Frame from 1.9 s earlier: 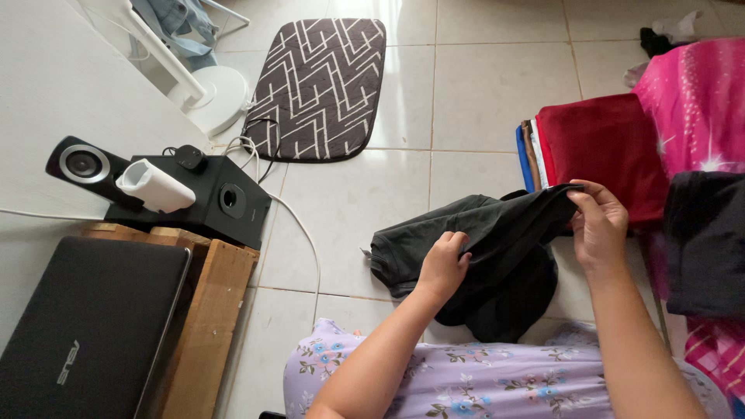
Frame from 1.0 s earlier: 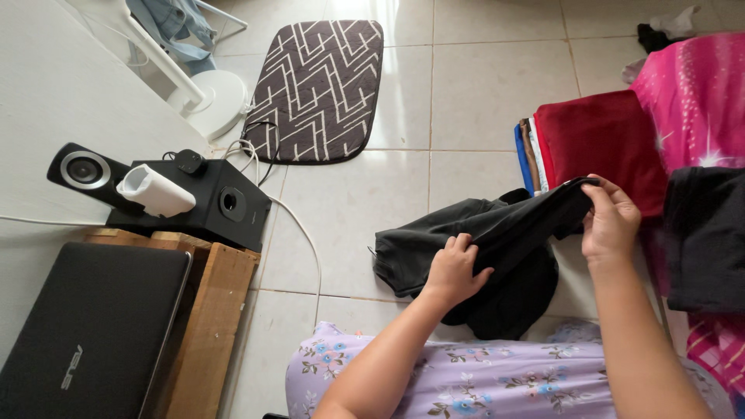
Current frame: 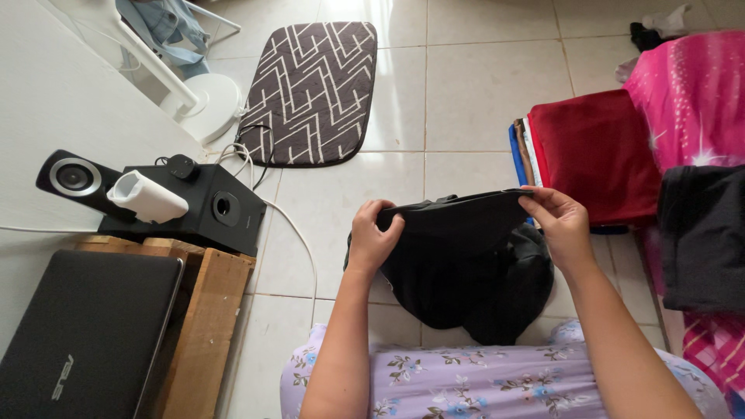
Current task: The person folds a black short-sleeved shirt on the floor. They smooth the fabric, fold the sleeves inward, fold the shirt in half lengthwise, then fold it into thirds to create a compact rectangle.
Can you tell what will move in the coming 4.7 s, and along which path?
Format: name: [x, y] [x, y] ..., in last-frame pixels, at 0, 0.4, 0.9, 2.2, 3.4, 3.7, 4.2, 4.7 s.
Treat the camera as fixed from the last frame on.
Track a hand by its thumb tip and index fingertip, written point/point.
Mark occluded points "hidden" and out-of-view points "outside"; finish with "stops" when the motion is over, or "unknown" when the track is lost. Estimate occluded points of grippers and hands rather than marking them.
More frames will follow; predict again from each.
black short-sleeved shirt: [463, 258] [465, 256] [457, 264] [451, 262] [444, 262] [446, 259] [444, 259] [449, 274]
left hand: [396, 213]/[392, 210] [410, 211]/[409, 202] [439, 241]/[420, 198] [408, 202]/[406, 191] [389, 202]/[393, 195] [384, 196]/[385, 193] [374, 196]/[374, 194] [449, 248]/[451, 233]
right hand: [523, 201]/[523, 189] [543, 189]/[545, 182] [486, 214]/[484, 205] [461, 241]/[481, 220] [467, 236]/[461, 225] [478, 228]/[477, 215] [468, 232]/[474, 217] [457, 245]/[456, 234]

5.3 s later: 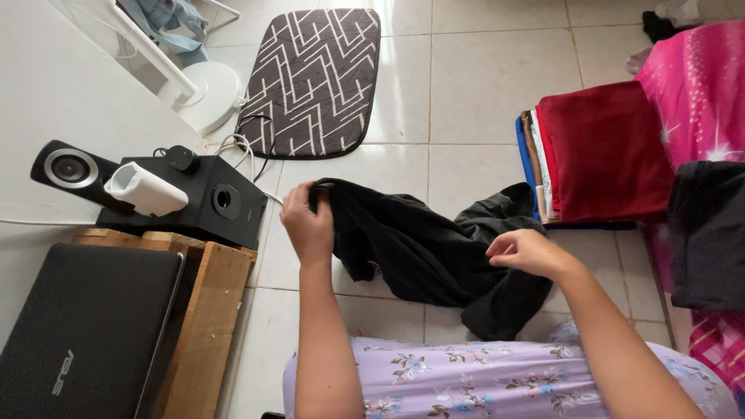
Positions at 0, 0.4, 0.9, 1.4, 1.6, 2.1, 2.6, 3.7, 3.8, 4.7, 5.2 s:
black short-sleeved shirt: [428, 254] [409, 245] [406, 232] [402, 234] [395, 233] [398, 233] [395, 220] [391, 232] [387, 232] [389, 232] [398, 225]
left hand: [323, 189]/[316, 184] [283, 194]/[273, 190] [252, 202]/[245, 198] [246, 208]/[236, 204] [238, 216]/[229, 211] [243, 216]/[236, 207] [465, 242]/[445, 220] [468, 251]/[465, 232] [463, 244]/[461, 229] [467, 250]/[454, 226] [452, 224]/[442, 221]
right hand: [494, 263]/[490, 256] [485, 286]/[480, 269] [564, 205]/[558, 192] [495, 307]/[508, 288] [502, 287]/[509, 268] [510, 257]/[518, 241] [495, 223]/[510, 192] [468, 246]/[472, 210] [479, 233]/[479, 203] [484, 219]/[480, 222] [503, 215]/[507, 194]

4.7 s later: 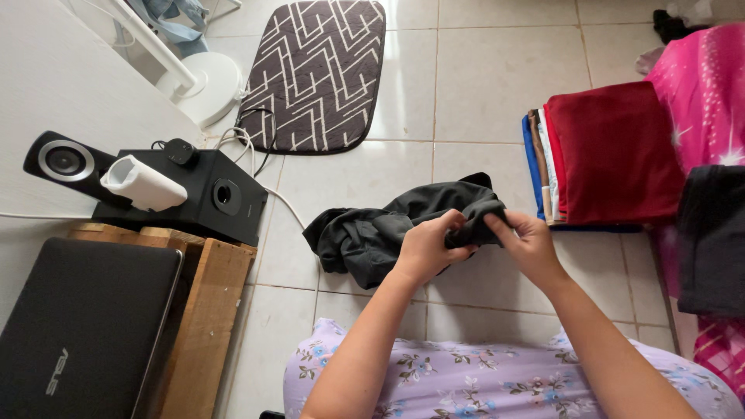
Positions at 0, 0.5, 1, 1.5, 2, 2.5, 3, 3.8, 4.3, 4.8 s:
black short-sleeved shirt: [393, 230] [402, 223] [448, 224] [455, 224] [461, 221] [442, 213] [436, 216] [398, 218] [402, 232] [390, 233]
left hand: [473, 250]/[460, 226] [458, 223]/[448, 220] [415, 253]/[416, 204] [438, 264]/[420, 240] [365, 225]/[365, 216] [326, 193]/[326, 189] [319, 194]/[317, 191] [464, 248]/[462, 222] [374, 211]/[379, 203] [338, 197]/[339, 189]
right hand: [491, 219]/[486, 221] [510, 215]/[514, 193] [577, 180]/[584, 165] [594, 176]/[598, 168] [613, 173]/[620, 159] [601, 181]/[598, 170] [583, 173]/[587, 168] [465, 238]/[475, 230] [471, 248]/[474, 243] [482, 239]/[489, 240]

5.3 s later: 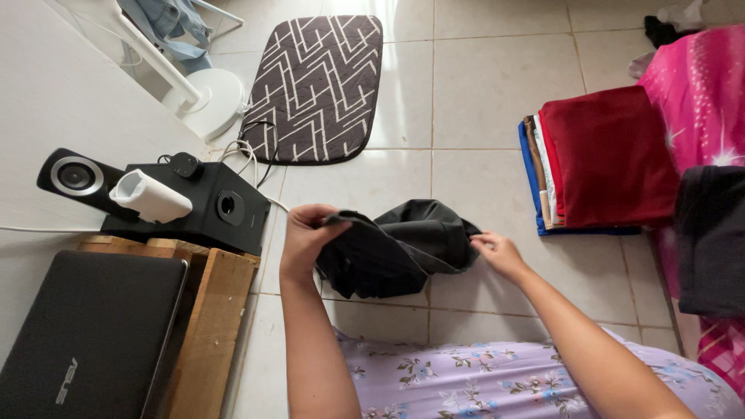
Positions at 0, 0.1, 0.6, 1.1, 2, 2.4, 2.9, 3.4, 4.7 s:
black short-sleeved shirt: [393, 247] [392, 246] [382, 247] [381, 218] [379, 245] [407, 255] [412, 275] [459, 234] [449, 240]
left hand: [348, 223]/[342, 214] [333, 211]/[328, 204] [306, 205]/[299, 201] [242, 198]/[243, 198] [276, 201]/[274, 200] [386, 232]/[384, 225] [456, 261]/[458, 252] [224, 204]/[223, 205] [332, 236]/[328, 222]
right hand: [475, 244]/[474, 238] [491, 229]/[493, 226] [477, 269]/[478, 250] [548, 198]/[555, 197] [488, 231]/[492, 226] [511, 205]/[521, 195] [463, 264]/[453, 243] [714, 207]/[710, 198] [583, 216]/[582, 209]

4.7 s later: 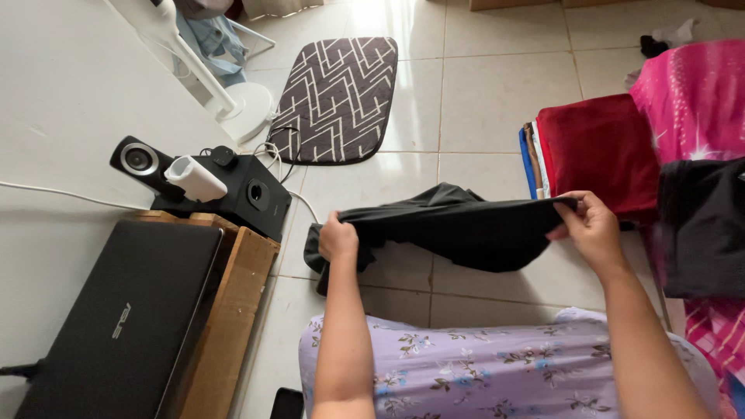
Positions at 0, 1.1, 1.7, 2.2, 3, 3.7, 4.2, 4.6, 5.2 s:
black short-sleeved shirt: [442, 227] [452, 223] [429, 183] [442, 220] [428, 258] [430, 268] [435, 273] [442, 281] [443, 279]
left hand: [340, 223]/[337, 212] [314, 196]/[314, 187] [300, 144]/[295, 132] [330, 237]/[328, 221] [399, 229]/[389, 219] [408, 234]/[398, 232] [419, 247]/[410, 241] [434, 249]/[448, 233] [431, 243]/[448, 241]
right hand: [558, 205]/[558, 200] [730, 155]/[729, 153] [624, 89]/[631, 84] [637, 260]/[632, 248] [489, 240]/[492, 232] [485, 279]/[486, 269] [484, 278]/[486, 268] [478, 243]/[473, 244] [482, 272]/[478, 265]

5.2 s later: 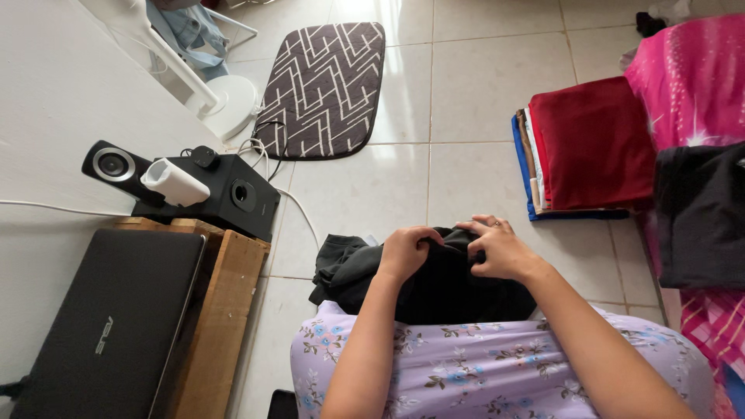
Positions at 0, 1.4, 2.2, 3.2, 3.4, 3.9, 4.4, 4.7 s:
left hand: [424, 243]/[441, 241] [452, 231]/[444, 225] [447, 227]/[444, 219] [443, 217]/[442, 212] [444, 219]/[443, 210] [449, 223]/[449, 215] [455, 231]/[457, 221] [457, 234]/[461, 224]
right hand: [477, 270]/[473, 263] [475, 229]/[472, 215] [466, 235]/[459, 229] [466, 234]/[463, 221] [462, 251]/[455, 239] [469, 243]/[462, 236] [467, 227]/[465, 211] [470, 232]/[461, 213]

